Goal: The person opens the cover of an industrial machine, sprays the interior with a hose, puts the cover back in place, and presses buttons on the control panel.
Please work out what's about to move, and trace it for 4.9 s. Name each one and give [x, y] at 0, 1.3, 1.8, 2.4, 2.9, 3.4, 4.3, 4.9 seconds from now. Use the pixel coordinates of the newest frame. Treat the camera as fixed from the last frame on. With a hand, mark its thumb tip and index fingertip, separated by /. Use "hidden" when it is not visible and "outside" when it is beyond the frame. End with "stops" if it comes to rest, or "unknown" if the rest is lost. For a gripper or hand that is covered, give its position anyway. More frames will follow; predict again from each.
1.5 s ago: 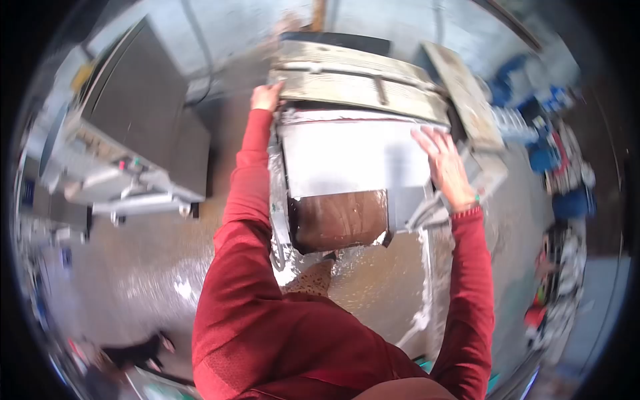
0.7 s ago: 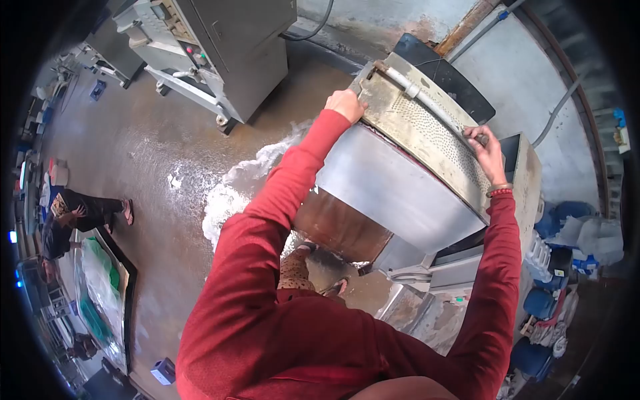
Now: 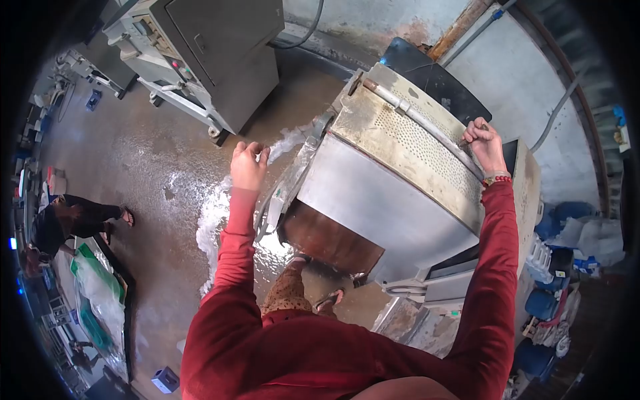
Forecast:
perforated metal machine cover: [415, 140] [422, 150] [426, 161] [440, 155] stops
grey metal pipe: hidden hidden hidden hidden [426, 303] [384, 303] [497, 187] [470, 165]
left hand: [267, 151]/[263, 150] [343, 137]/[333, 122] [333, 142]/[322, 124] [426, 322]/[438, 307] [416, 329]/[409, 317] [385, 323]/[374, 311] [507, 185]/[507, 157] [461, 182]/[454, 173]
right hand: [475, 130]/[481, 129] [473, 114]/[467, 121] [478, 208]/[486, 195] [499, 294]/[505, 284] [465, 328]/[466, 315] [408, 332]/[403, 325] [441, 325]/[438, 318] [441, 324]/[438, 317]

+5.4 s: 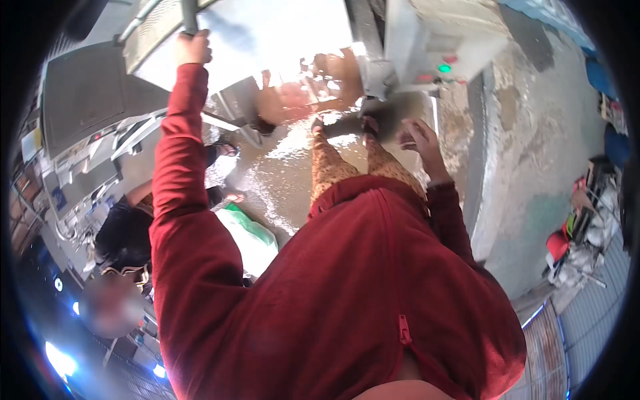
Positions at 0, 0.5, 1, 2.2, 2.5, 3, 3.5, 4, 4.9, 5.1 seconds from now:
grey metal pipe: [189, 18] [307, 207] [363, 274] hidden hidden hidden hidden hidden hidden hidden
left hand: [208, 28]/[205, 36] [320, 223]/[318, 226] [375, 270]/[378, 275] [398, 274]/[403, 277] [411, 259]/[415, 262] [420, 255]/[424, 257] [419, 261]/[423, 265] [424, 265]/[429, 268] [423, 248]/[428, 251] [421, 245]/[425, 249]
right hand: [414, 124]/[407, 126] [446, 85]/[438, 89] [443, 76]/[439, 78] [430, 64]/[423, 66] [429, 64]/[421, 63] [427, 61]/[420, 61] [430, 63]/[423, 63] stops

